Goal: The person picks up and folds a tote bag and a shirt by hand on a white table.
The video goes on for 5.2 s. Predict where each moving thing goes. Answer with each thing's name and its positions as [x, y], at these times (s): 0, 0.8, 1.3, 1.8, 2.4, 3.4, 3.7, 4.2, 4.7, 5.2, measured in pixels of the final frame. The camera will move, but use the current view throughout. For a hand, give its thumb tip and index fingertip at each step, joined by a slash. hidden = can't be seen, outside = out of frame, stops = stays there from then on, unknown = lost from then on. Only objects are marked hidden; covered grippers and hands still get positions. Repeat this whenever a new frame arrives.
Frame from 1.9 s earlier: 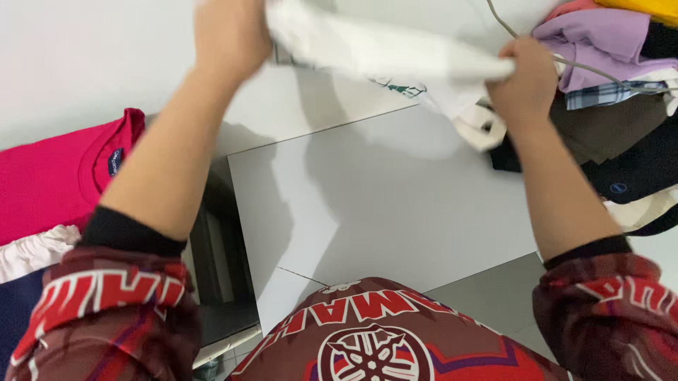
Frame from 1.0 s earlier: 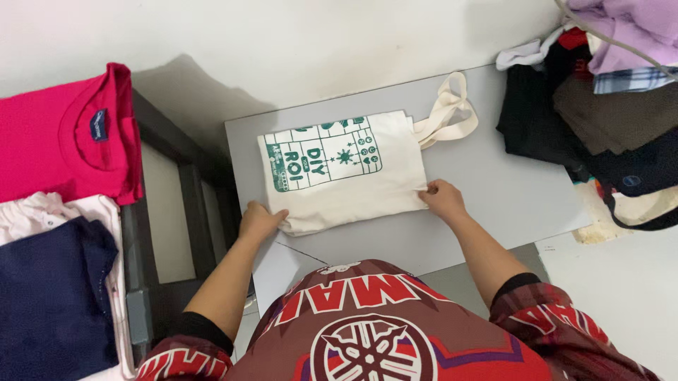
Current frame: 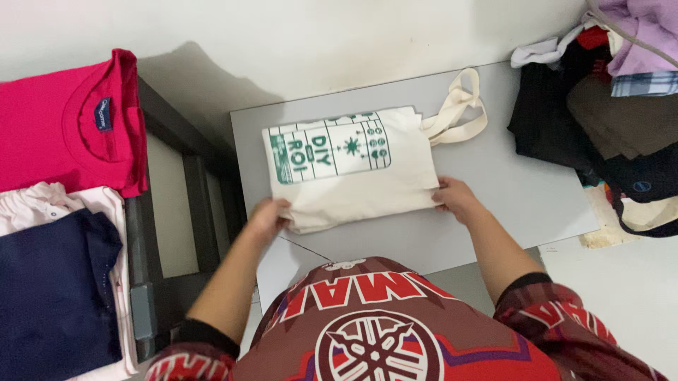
cream tote bag with green print: [352, 169] [350, 186] [352, 188] [350, 192] [352, 198] [346, 201] [346, 197] [342, 201] stops
left hand: [287, 200]/[287, 198] [320, 209]/[299, 179] [324, 197]/[301, 179] [314, 191]/[297, 168] [313, 192]/[298, 166] [311, 192]/[295, 169] [340, 198]/[333, 169] [329, 207]/[323, 186] [300, 179]/[306, 178] [310, 185]/[313, 185]
right hand: [432, 192]/[427, 179] [340, 215]/[340, 194] [375, 180]/[381, 160] [365, 158]/[367, 132] [469, 175]/[471, 141] [357, 209]/[362, 167] [360, 209]/[359, 173] [387, 203]/[386, 173] stops

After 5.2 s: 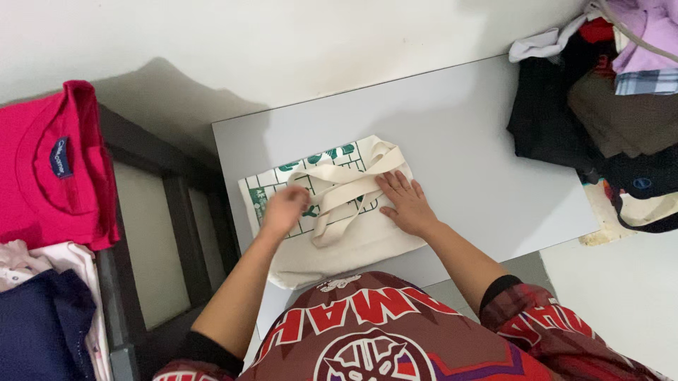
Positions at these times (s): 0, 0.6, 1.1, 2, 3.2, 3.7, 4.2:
left hand: [298, 194]/[301, 193] [338, 227]/[344, 213] [332, 233]/[336, 227] [308, 206]/[303, 208] [299, 188]/[281, 172] [300, 202]/[303, 178] [290, 184]/[284, 176]

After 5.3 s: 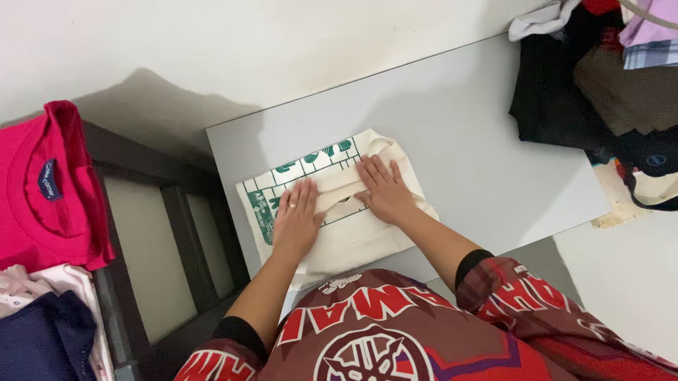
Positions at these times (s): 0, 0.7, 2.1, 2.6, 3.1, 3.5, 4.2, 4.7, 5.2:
cream tote bag with green print: [334, 207] [331, 209] [302, 201] [327, 185] [336, 77] [345, 182] [352, 171] [350, 164] [350, 164]
left hand: [325, 211]/[314, 182] [316, 232]/[302, 201] [287, 180]/[313, 161] [261, 156]/[307, 138] [271, 112]/[268, 93] [307, 233]/[311, 201] [302, 170]/[299, 168] [307, 165]/[283, 163] [339, 172]/[325, 146]
right hand: [356, 192]/[359, 160] [373, 183]/[374, 164] [350, 143]/[352, 110] [373, 133]/[357, 112] [411, 73]/[405, 36] [390, 197]/[379, 196] [396, 148]/[394, 153] [401, 142]/[409, 141] [341, 165]/[343, 138]

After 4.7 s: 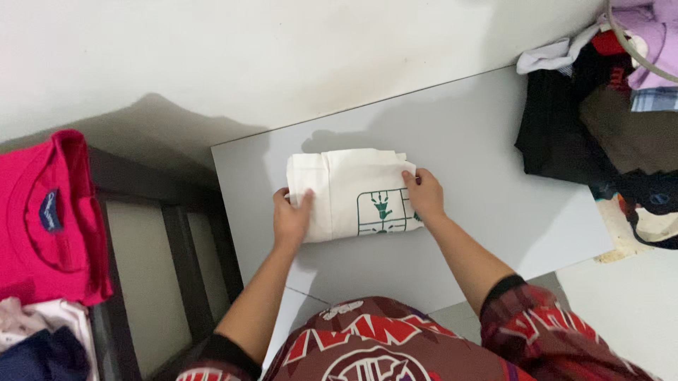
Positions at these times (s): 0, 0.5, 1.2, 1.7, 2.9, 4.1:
cream tote bag with green print: [355, 195] [354, 194] [351, 202] [349, 218] outside outside
left hand: [311, 194]/[286, 191] [342, 201]/[330, 174] [317, 213]/[284, 200] [314, 224]/[315, 216] outside outside
right hand: [406, 173]/[414, 172] [345, 194]/[348, 167] [396, 199]/[411, 181] [392, 214]/[390, 203] [87, 351]/[97, 296] outside

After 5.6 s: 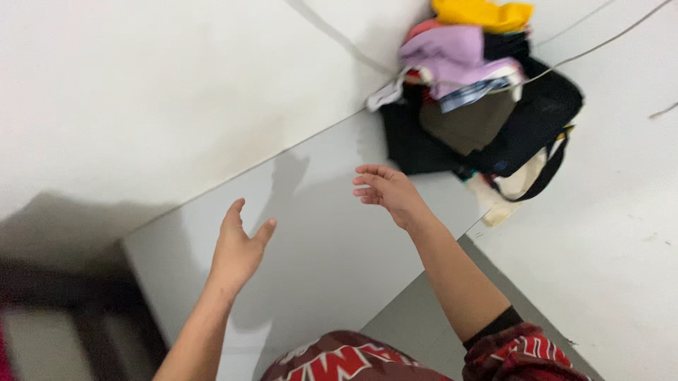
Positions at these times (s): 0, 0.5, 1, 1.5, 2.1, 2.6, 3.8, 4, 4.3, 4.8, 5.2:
lilac T-shirt: [453, 58] [447, 62] [445, 59] [450, 84] [344, 214] [304, 229] [299, 219] [307, 211] [310, 206] [308, 209] [304, 223]
coral pink garment: [421, 28] [421, 28] [421, 28] [435, 25] [267, 191] stops
white garment: hidden hidden hidden [476, 122] [476, 122] [476, 122] [366, 166] [394, 128] [413, 89] [379, 104] [379, 104]
red garment: [414, 76] [414, 76] [414, 76] hidden hidden hidden [352, 121] [398, 82] [442, 51] [401, 98] [401, 98]
black garment with red lettering: [399, 111] [399, 111] [399, 111] [399, 111] [399, 111] [399, 143] [402, 122] [421, 79] [461, 53] [418, 82] [418, 82]
left hand: [274, 221]/[239, 199] [309, 200]/[282, 185] [302, 205]/[292, 201] [312, 192]/[303, 188] [331, 219]/[312, 192] [257, 253]/[267, 242] [235, 283]/[229, 276] [235, 283]/[230, 277] [234, 283]/[227, 280] [243, 284]/[233, 278] [239, 282]/[233, 275]
right hand: [364, 175]/[357, 173] [446, 72]/[474, 46] [474, 28]/[483, 25] outside [321, 179]/[311, 181] [383, 209]/[362, 159] [364, 180]/[368, 144] [412, 124]/[421, 101] [433, 98]/[446, 63] [352, 125]/[355, 110] [282, 191]/[281, 176]

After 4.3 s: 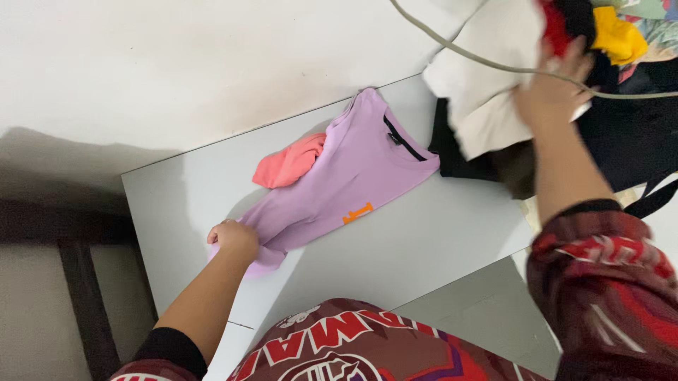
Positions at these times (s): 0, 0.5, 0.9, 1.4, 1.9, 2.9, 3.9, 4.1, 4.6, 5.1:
lilac T-shirt: [337, 182] [333, 185] [326, 199] [321, 198] [326, 194] [326, 190] [322, 188] [322, 181] [306, 194] [303, 189]
coral pink garment: [289, 161] [289, 161] [292, 162] [528, 41] [488, 75] stops
white garment: [493, 79] [435, 113] [435, 113] [435, 113] [385, 118] [566, 33] stops
red garment: [553, 30] [472, 98] [472, 98] [472, 98] [416, 115] [545, 65] stops
black garment with red lettering: [583, 37] [507, 83] [507, 83] [507, 83] [507, 83] [439, 134] [463, 130] stops
left hand: [241, 250]/[236, 244] [249, 253]/[241, 244] [246, 250]/[242, 241] [245, 250]/[240, 241] [247, 247]/[244, 239] [241, 253]/[242, 245] [230, 257]/[234, 241] [202, 232]/[207, 217] [175, 238]/[167, 231] [262, 248]/[259, 229]
right hand: [514, 87]/[546, 42] [401, 104]/[410, 86] [305, 166]/[308, 148] [557, 50]/[548, 37] [420, 150]/[418, 129] [461, 135]/[475, 113] [391, 180]/[403, 168] [419, 156]/[421, 149] [400, 142]/[395, 130] [366, 211]/[363, 209]

